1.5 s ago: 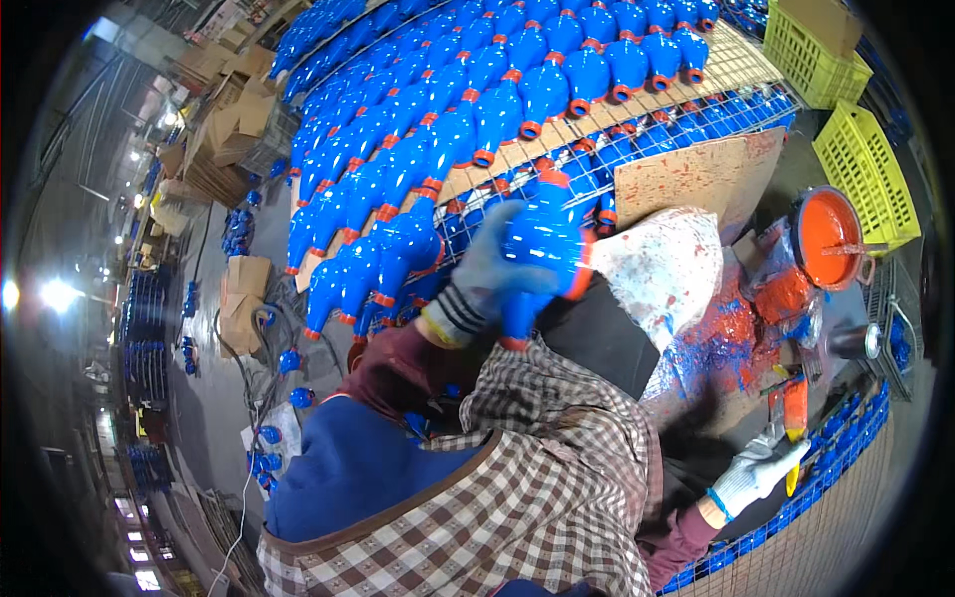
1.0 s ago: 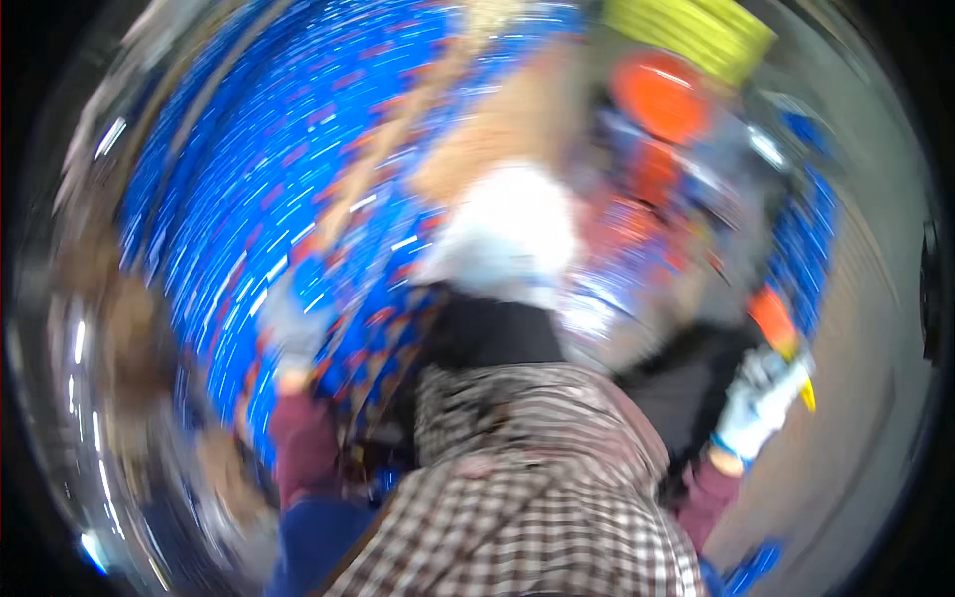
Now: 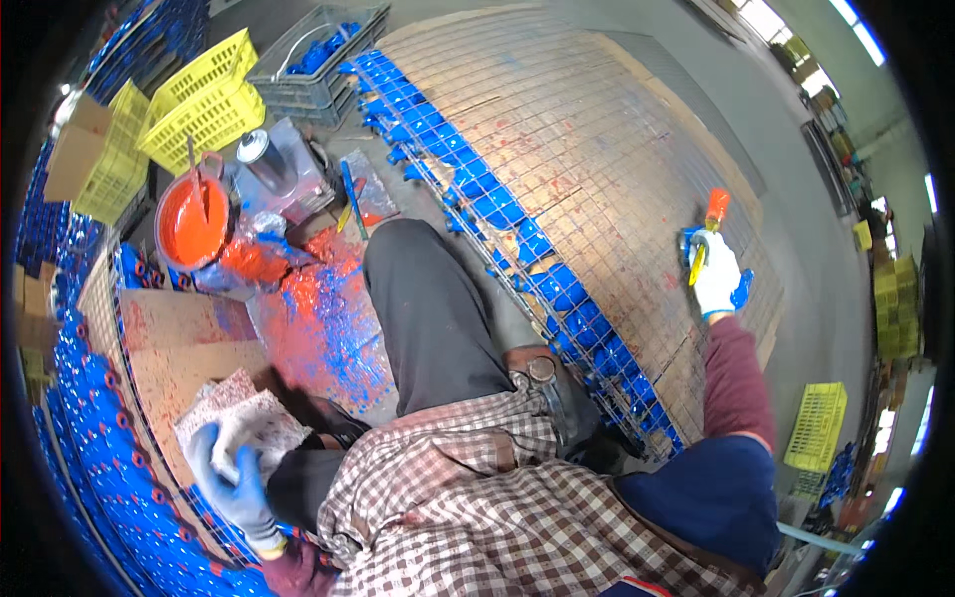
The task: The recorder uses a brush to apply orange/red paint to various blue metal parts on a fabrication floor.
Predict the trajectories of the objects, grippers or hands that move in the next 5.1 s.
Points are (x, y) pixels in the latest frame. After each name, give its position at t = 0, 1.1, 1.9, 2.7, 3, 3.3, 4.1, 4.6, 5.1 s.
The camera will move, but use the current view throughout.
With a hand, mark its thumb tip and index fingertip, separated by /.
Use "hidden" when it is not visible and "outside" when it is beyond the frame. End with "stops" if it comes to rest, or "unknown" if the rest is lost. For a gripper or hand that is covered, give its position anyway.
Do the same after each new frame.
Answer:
yellow-handled paintbrush: (709, 233) (237, 214) (248, 237) (240, 345) (262, 408) (250, 389) (216, 280) (263, 300) (269, 306)
blue metal valve housing: (695, 246) (155, 392) (169, 401) (231, 417) (211, 418) (201, 441) (261, 413) (243, 428) (295, 404)
left hand: (242, 454)/(213, 431) (163, 423)/(166, 368) (175, 422)/(188, 367) (295, 404)/(219, 388) (244, 415)/(223, 370) (191, 436)/(228, 374) (312, 420)/(255, 367) (280, 423)/(252, 365) (254, 425)/(295, 365)
right hand: (693, 250)/(696, 244) (234, 204)/(236, 203) (245, 214)/(249, 225) (226, 360)/(226, 344) (263, 416)/(243, 409) (250, 410)/(248, 378) (217, 305)/(218, 278) (250, 309)/(246, 297) (274, 305)/(263, 316)

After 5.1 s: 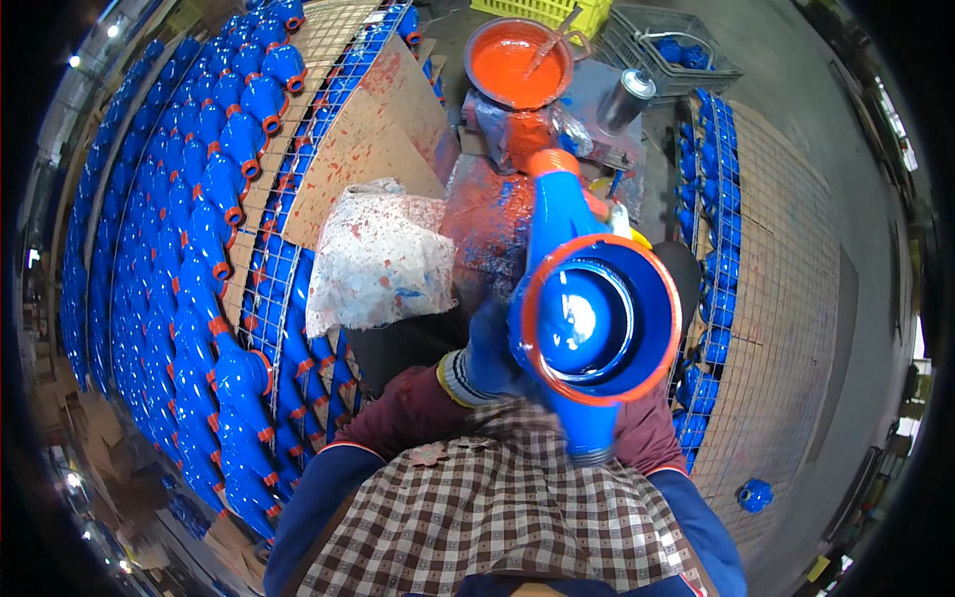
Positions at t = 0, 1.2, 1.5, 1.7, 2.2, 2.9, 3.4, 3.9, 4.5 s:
yellow-handled paintbrush: (622, 227) (683, 268) (655, 245) (619, 229) (691, 241) (667, 229) (701, 254) (677, 236) (668, 254)
blue metal valve housing: (585, 316) (558, 289) (544, 311) (540, 334) (539, 272) (528, 254) (472, 192) (352, 12) (312, 15)
left hand: (482, 278)/(565, 274) (555, 327)/(567, 239) (493, 328)/(555, 263) (455, 300)/(562, 278) (526, 311)/(530, 235) (517, 288)/(531, 281) (441, 168)/(463, 156) (375, 35)/(377, 27) (317, 26)/(294, 32)
right hand: (632, 233)/(603, 223) (652, 264)/(671, 253) (676, 242)/(657, 226) (643, 223)/(616, 205) (707, 228)/(704, 215) (642, 212)/(655, 210) (713, 251)/(711, 242) (695, 234)/(688, 261) (670, 264)/(673, 261)

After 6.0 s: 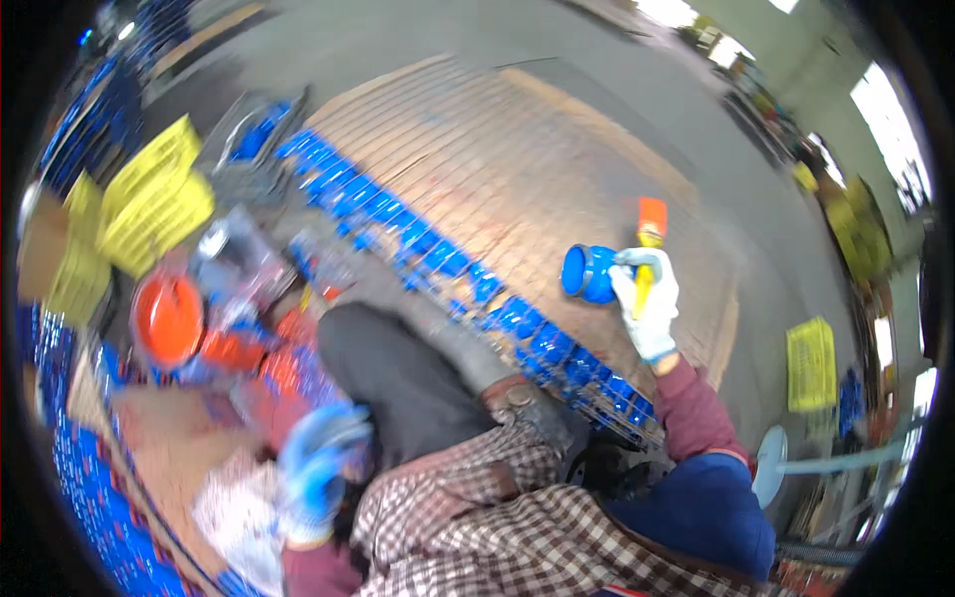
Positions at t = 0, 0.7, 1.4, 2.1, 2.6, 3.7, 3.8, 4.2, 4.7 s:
yellow-handled paintbrush: (649, 251) (262, 342) (212, 301) (199, 363) (251, 422) (232, 339) (211, 332) (221, 354) (279, 347)
blue metal valve housing: (595, 275) (176, 447) (184, 467) (217, 479) (216, 468) (235, 478) (239, 472) (250, 466) (265, 472)
left hand: (331, 460)/(330, 413) (175, 474)/(172, 413) (173, 492)/(174, 440) (283, 466)/(219, 457) (290, 451)/(212, 438) (238, 475)/(234, 432) (278, 473)/(236, 434) (303, 465)/(245, 426) (239, 495)/(261, 440)
right hand: (616, 273)/(627, 263) (273, 356)/(258, 317) (205, 311)/(228, 297) (190, 381)/(193, 359) (241, 429)/(231, 422) (220, 342)/(218, 325) (211, 355)/(201, 338) (224, 375)/(212, 360) (280, 337)/(270, 346)

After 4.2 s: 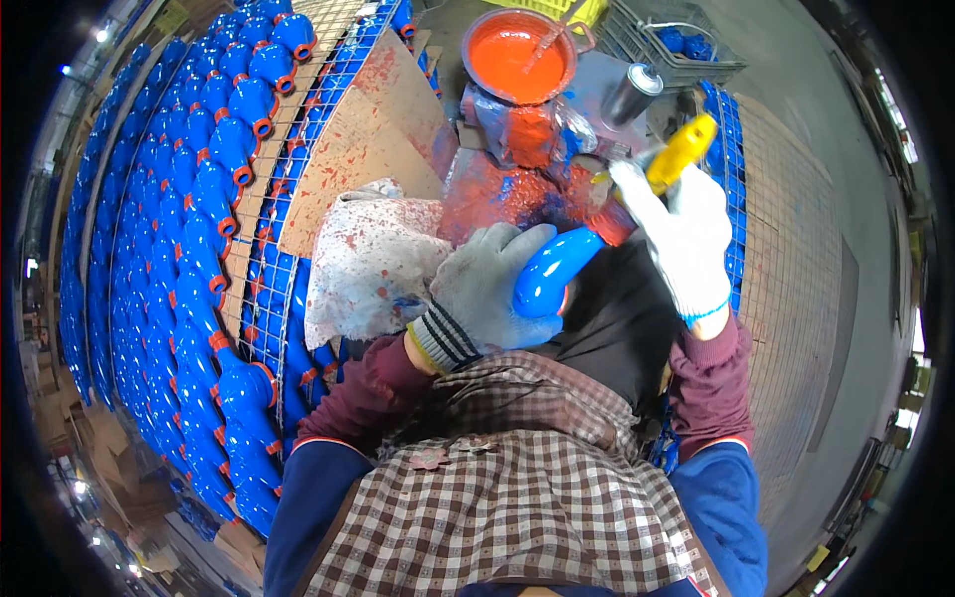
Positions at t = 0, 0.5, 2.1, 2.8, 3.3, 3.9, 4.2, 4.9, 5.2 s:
yellow-handled paintbrush: (645, 185) (640, 224) (711, 274) (697, 228) (677, 250) (740, 233) (717, 278) (557, 194) (567, 166)
blue metal valve housing: (548, 278) (554, 298) (573, 295) (557, 288) (527, 269) (517, 238) (498, 212) (420, 68) (408, 73)
left hand: (546, 312)/(548, 230) (460, 262)/(543, 254) (564, 345)/(576, 241) (539, 346)/(559, 243) (534, 304)/(521, 268) (538, 283)/(519, 208) (459, 175)/(488, 167) (387, 42)/(424, 38) (381, 50)/(408, 43)
right hand: (618, 194)/(629, 175) (654, 224)/(629, 211) (710, 273)/(719, 264) (710, 215)/(707, 202) (702, 235)/(688, 231) (727, 220)/(727, 215) (732, 266)/(727, 258) (562, 247)/(555, 212) (564, 216)/(574, 184)

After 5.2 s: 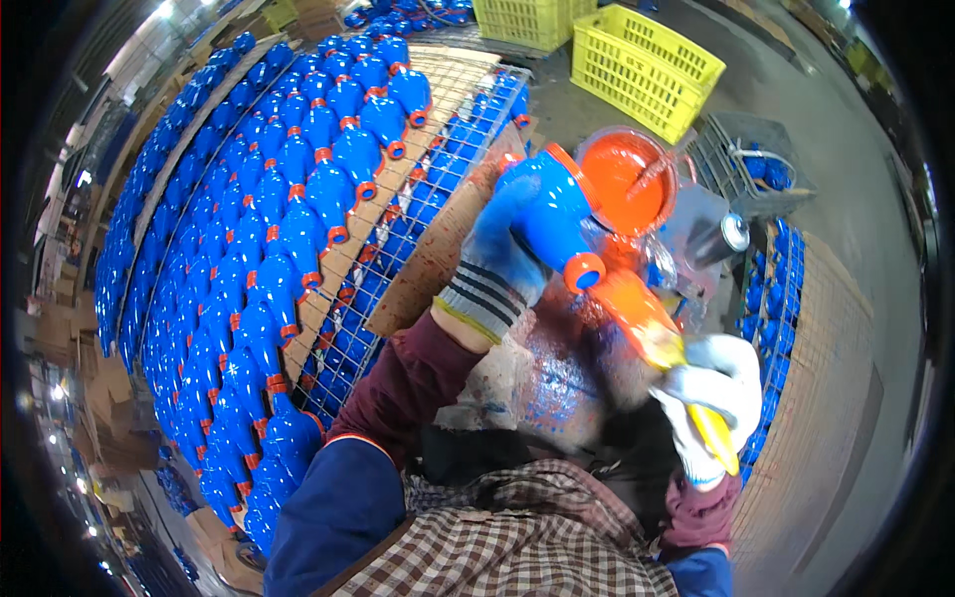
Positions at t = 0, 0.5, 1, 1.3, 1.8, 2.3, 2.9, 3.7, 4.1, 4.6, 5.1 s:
yellow-handled paintbrush: (671, 358) (736, 388) (734, 411) (782, 442) (735, 494) (754, 497) (787, 481) (730, 494) (767, 548) (732, 503) (673, 241)
blue metal valve housing: (549, 209) (485, 85) (443, 66) (412, 71) (442, 70) stops
blue metal valve housing: hidden hidden hidden hidden hidden (741, 485) (741, 485) (738, 482) (733, 506) (645, 393) (554, 303)
wire mesh grid: (813, 381) (813, 381) (813, 381) (813, 381) (788, 447) (782, 463) (791, 492) (829, 432) stops
left hand: (531, 179)/(550, 168) (494, 73)/(485, 66) (458, 63)/(427, 54) (442, 61)/(415, 52) (422, 157)/(413, 123) (370, 289)/(396, 236) (365, 288)/(381, 223) (549, 434)/(575, 362) (647, 548)/(666, 526) (611, 364)/(649, 358) (516, 303)/(552, 275)
right hand: (655, 397)/(674, 381) (727, 403)/(742, 400) (724, 426)/(749, 415) (786, 461)/(792, 442) (716, 500)/(725, 493) (734, 503)/(744, 495) (769, 477)/(782, 475) (709, 504)/(719, 493) (746, 534)/(763, 541) (674, 530)/(711, 505) (672, 236)/(669, 234)

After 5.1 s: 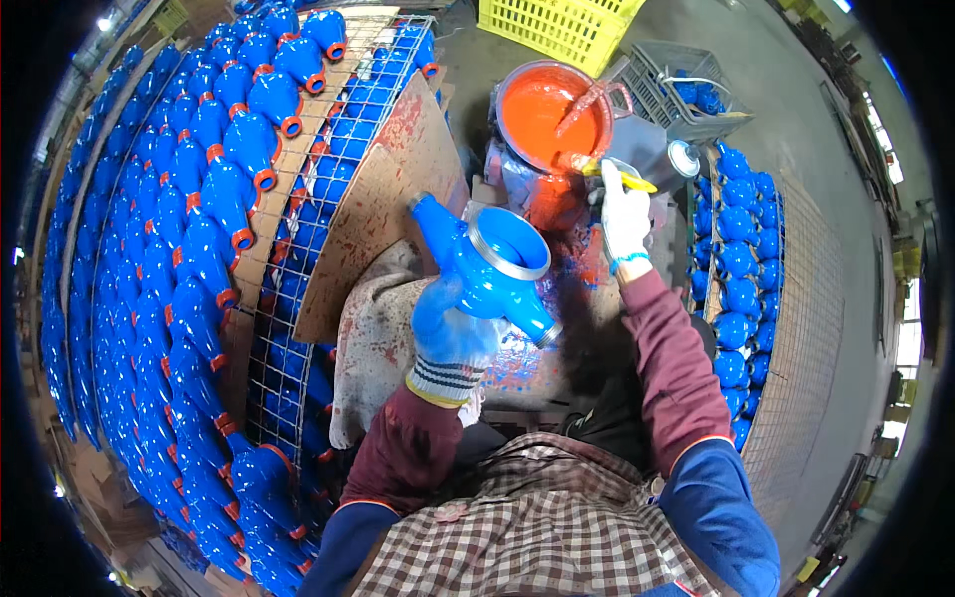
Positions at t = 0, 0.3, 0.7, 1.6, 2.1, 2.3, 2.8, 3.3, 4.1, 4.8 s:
yellow-handled paintbrush: (609, 173) (594, 164) (689, 278) (700, 448) (723, 425) (710, 364) (676, 290) (722, 357) (749, 312) (725, 349)
blue metal valve housing: (492, 266) (462, 270) (514, 321) (566, 351) (569, 385) (566, 388) (595, 397) (587, 404) (626, 410) (605, 397)
left hand: (449, 277)/(483, 235) (390, 259)/(478, 229) (540, 372)/(507, 287) (594, 406)/(568, 325) (523, 352)/(625, 373) (539, 353)/(640, 389) (596, 430)/(612, 363) (594, 426)/(598, 348) (624, 414)/(639, 355) (603, 422)/(638, 373)
right hand: (608, 168)/(603, 166) (595, 165)/(596, 172) (708, 272)/(694, 257) (676, 451)/(700, 447) (715, 436)/(732, 409) (724, 369)/(726, 346) (664, 298)/(672, 282) (715, 349)/(723, 342) (757, 305)/(745, 292) (699, 350)/(713, 345)

